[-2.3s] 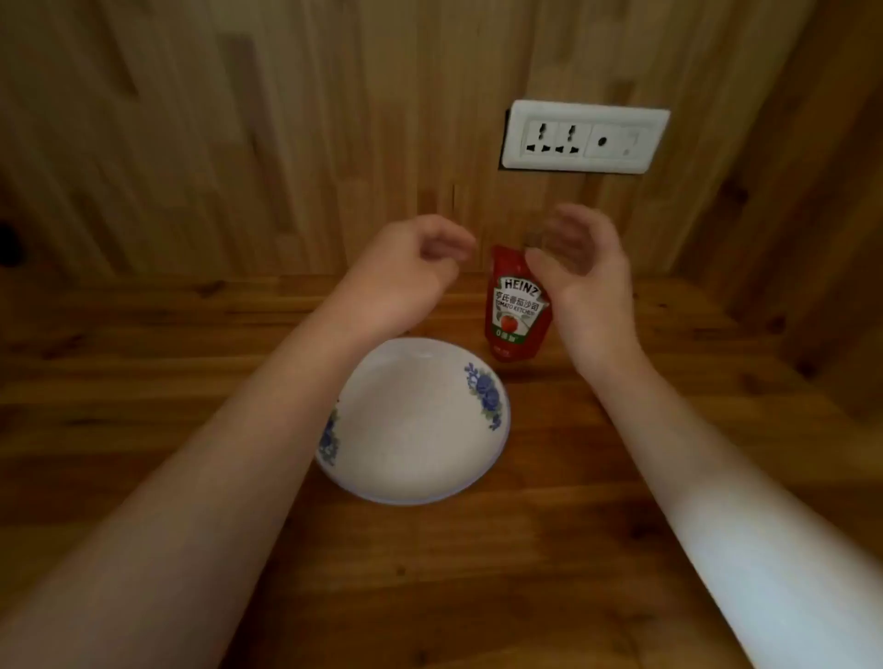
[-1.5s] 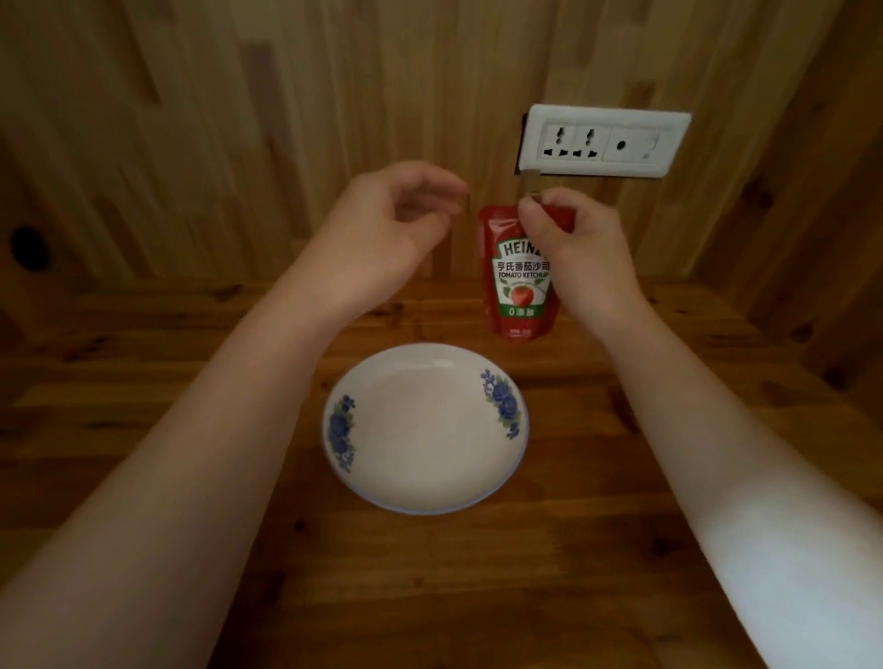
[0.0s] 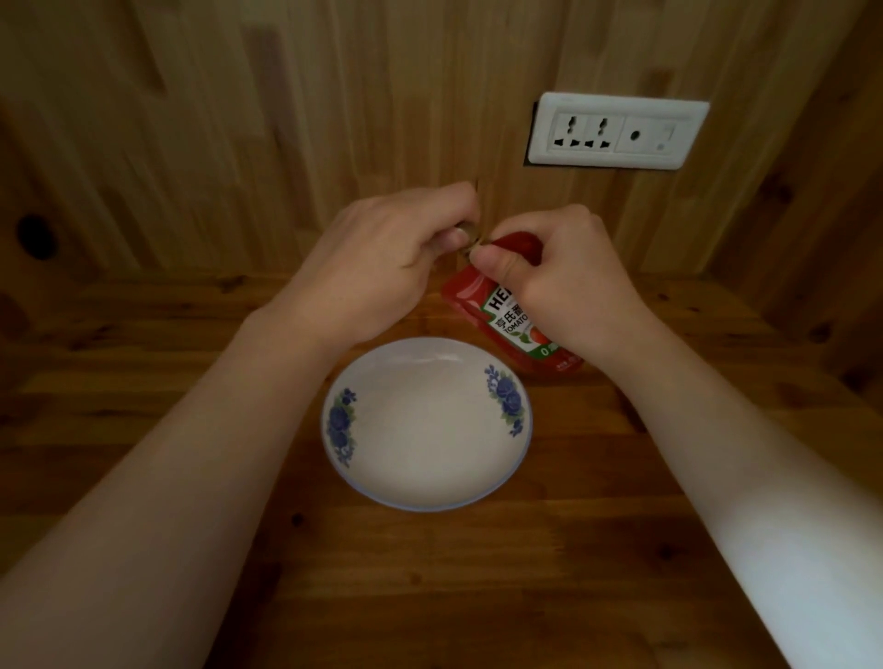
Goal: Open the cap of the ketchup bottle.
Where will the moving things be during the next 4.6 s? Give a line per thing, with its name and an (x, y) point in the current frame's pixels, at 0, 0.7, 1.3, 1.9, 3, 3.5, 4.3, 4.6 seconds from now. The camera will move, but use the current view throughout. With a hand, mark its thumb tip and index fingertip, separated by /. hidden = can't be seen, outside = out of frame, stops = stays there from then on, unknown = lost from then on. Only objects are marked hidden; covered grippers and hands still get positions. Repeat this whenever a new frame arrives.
red Heinz ketchup pouch: (515, 308) (515, 312) (514, 317) (511, 316) (513, 319) (513, 322) (529, 329) (526, 331)
small gold screw cap: (465, 232) (464, 242) (463, 251) (462, 250) (466, 248) (452, 251) hidden hidden
left hand: (456, 228)/(456, 238) (484, 218)/(452, 260) (475, 232)/(466, 245) (471, 235)/(477, 227) (463, 256)/(483, 219) (458, 230)/(454, 234) (370, 330)/(376, 319) (377, 328)/(382, 306)
right hand: (462, 248)/(475, 270) (465, 258)/(472, 274) (462, 264)/(469, 277) (462, 261)/(468, 278) (459, 267)/(474, 286) (466, 268)/(481, 286) (505, 265)/(511, 269) (498, 276)/(516, 272)

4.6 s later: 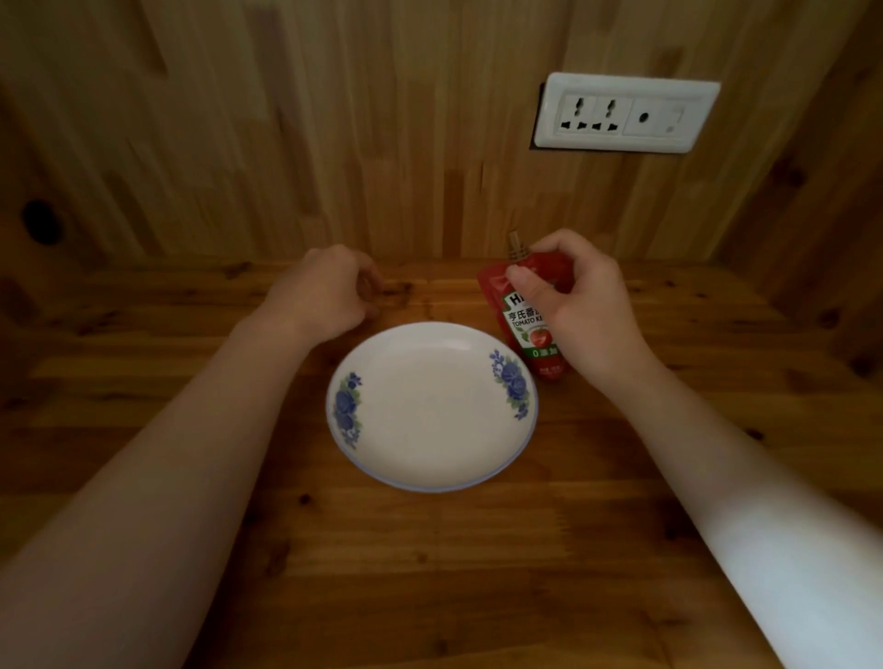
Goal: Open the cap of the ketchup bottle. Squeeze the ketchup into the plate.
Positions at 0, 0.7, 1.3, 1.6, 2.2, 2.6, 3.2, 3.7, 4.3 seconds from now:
red Heinz ketchup pouch: (531, 314) (520, 314) (521, 309) (509, 288) (504, 238) (497, 251) (497, 259) (496, 270) (475, 284)
left hand: (382, 314)/(387, 291) (508, 283)/(510, 234) (521, 269)/(524, 257) (508, 243)/(502, 234) (474, 221)/(455, 221) (476, 269)/(473, 247) (481, 286)/(476, 263) (474, 286)/(473, 270) (451, 326)/(459, 294)
right hand: (504, 260)/(522, 255) (496, 289)/(497, 277) (489, 289)/(504, 270) (496, 281)/(509, 258) (507, 273)/(509, 244) (507, 248)/(495, 235) (461, 298)/(499, 233) (465, 306)/(485, 254) (446, 335)/(473, 256)

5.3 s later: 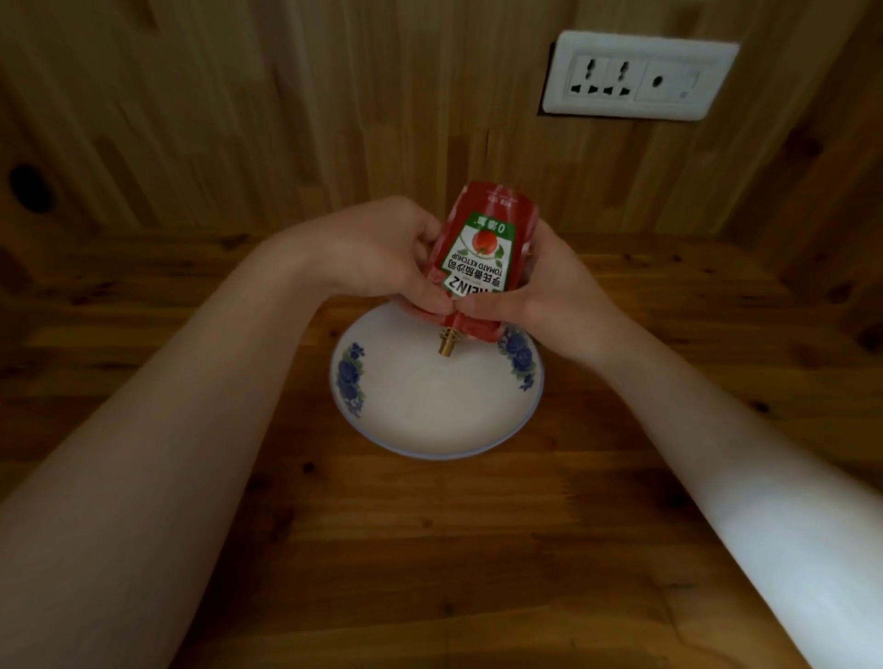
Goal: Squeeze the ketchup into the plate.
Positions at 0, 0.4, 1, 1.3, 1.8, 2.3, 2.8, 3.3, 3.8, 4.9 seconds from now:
red Heinz ketchup pouch: (480, 259) (476, 263) (472, 266) (472, 267) (471, 268) (471, 268) (470, 269) (469, 267) (470, 267) (496, 239)
left hand: (453, 314)/(469, 276) (451, 318)/(467, 281) (444, 321)/(459, 286) (446, 320)/(461, 285) (441, 322)/(461, 286) (440, 324)/(458, 288) (440, 324)/(459, 287) (439, 324)/(461, 286) (442, 323)/(465, 285) (469, 280)/(473, 248)
right hand: (460, 315)/(480, 231) (452, 317)/(476, 229) (450, 319)/(474, 232) (447, 319)/(472, 231) (448, 319)/(474, 231) (447, 320)/(474, 229) (449, 319)/(473, 229) (448, 319)/(473, 228) (449, 317)/(472, 226) (464, 283)/(499, 213)

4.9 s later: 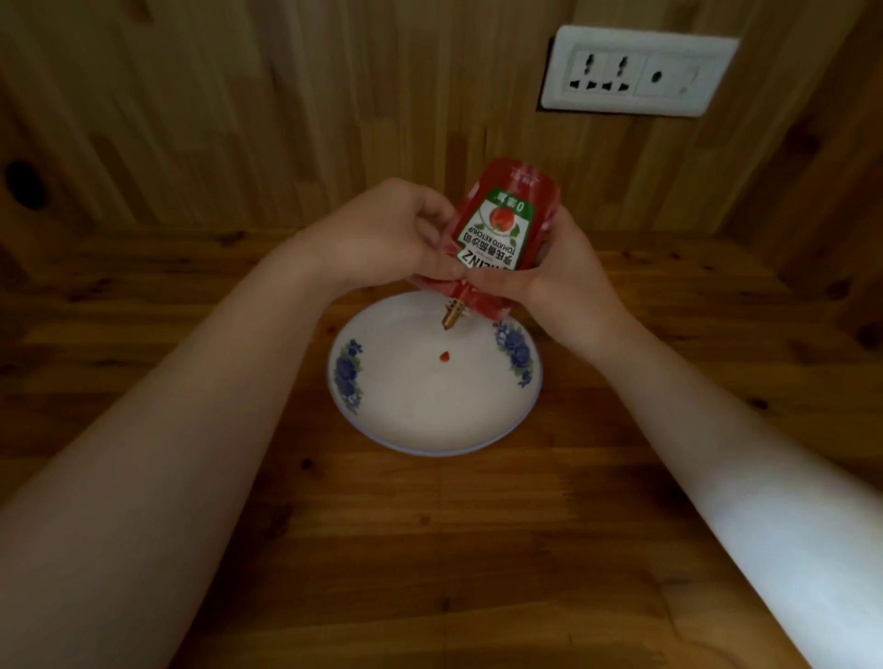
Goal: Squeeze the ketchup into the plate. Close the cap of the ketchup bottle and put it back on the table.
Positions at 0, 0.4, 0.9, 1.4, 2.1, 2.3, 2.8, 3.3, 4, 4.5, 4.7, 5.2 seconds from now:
red Heinz ketchup pouch: (494, 236) (501, 234) (501, 236) (467, 261) (467, 268) (474, 261) (505, 238) (520, 238) (529, 246) (520, 261) (508, 276) (496, 292)
small gold screw cap: hidden hidden hidden hidden hidden hidden hidden hidden (410, 222) (426, 182) (428, 179) (452, 181)
left hand: (466, 277)/(471, 245) (475, 257)/(468, 237) (479, 218)/(462, 209) (467, 219)/(451, 206) (433, 97)/(448, 176) (369, 98)/(400, 156) (392, 247)/(368, 244) (397, 278)/(377, 271) (407, 207)/(414, 219) (420, 164)/(448, 177) (422, 165)/(450, 176) (450, 151)/(469, 181)
right hand: (462, 279)/(497, 210) (483, 253)/(495, 221) (503, 235)/(513, 207) (471, 286)/(480, 251) (458, 295)/(461, 249) (465, 286)/(468, 238) (487, 264)/(496, 217) (496, 260)/(514, 199) (514, 209)/(519, 193) (510, 211)/(505, 204) (493, 217)/(486, 221) (473, 226)/(467, 236)

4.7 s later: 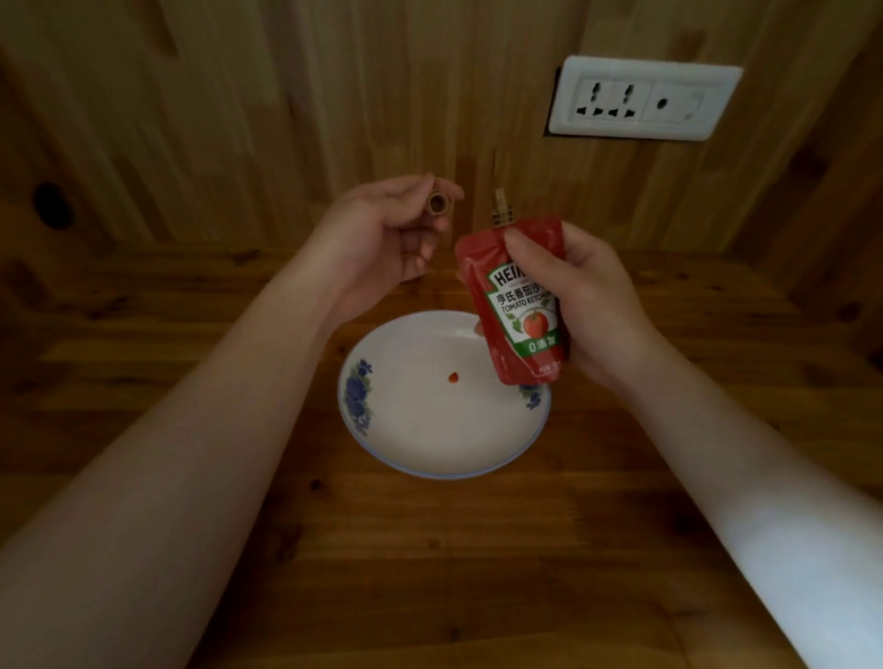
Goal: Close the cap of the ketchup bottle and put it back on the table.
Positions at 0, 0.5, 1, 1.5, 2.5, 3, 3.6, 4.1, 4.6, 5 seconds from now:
red Heinz ketchup pouch: (517, 299) (506, 315) (512, 319) (512, 319) (504, 328) (508, 325) (519, 323) (512, 326) (514, 323) (529, 318)
small gold screw cap: (439, 204) (463, 208) (470, 217) (475, 220) (464, 236) (468, 235) (473, 234) (466, 243) (471, 239) (475, 227)
left hand: (433, 191)/(461, 202) (461, 179)/(480, 207) (476, 191)/(487, 214) (463, 209)/(489, 186) (468, 221)/(469, 237) (482, 211)/(472, 232) (479, 217)/(480, 230) (495, 214)/(476, 242) (495, 214)/(479, 240) (483, 209)/(483, 229)
right hand: (503, 243)/(495, 246) (483, 251)/(477, 260) (484, 257)/(478, 265) (485, 257)/(483, 266) (475, 265)/(473, 279) (477, 261)/(474, 277) (482, 257)/(483, 271) (474, 265)/(474, 279) (476, 263)/(477, 276) (482, 254)/(479, 269)

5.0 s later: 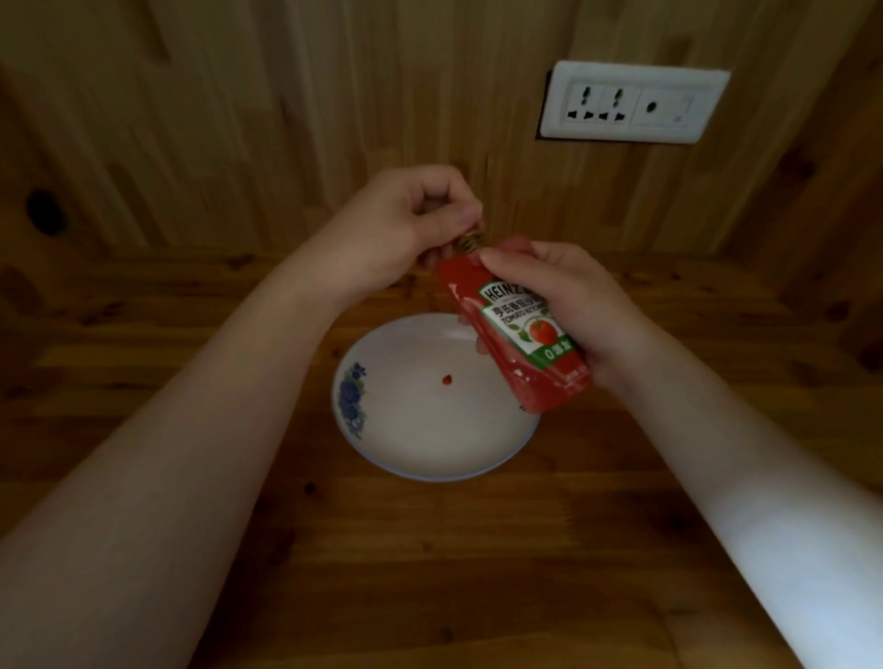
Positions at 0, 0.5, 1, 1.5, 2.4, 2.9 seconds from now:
red Heinz ketchup pouch: (520, 320) (492, 308) (486, 295) (533, 254) (549, 274) (549, 280)
small gold screw cap: (466, 230) (460, 207) (488, 189) (563, 161) (568, 201) (567, 207)
left hand: (474, 213)/(474, 233) (460, 182)/(473, 208) (449, 196)/(465, 204) (395, 275)/(404, 263) (382, 294)/(404, 273) (382, 293)/(402, 273)
right hand: (473, 258)/(470, 272) (474, 277)/(456, 271) (483, 260)/(471, 256) (536, 224)/(536, 217) (551, 245)/(552, 234) (545, 253)/(554, 236)

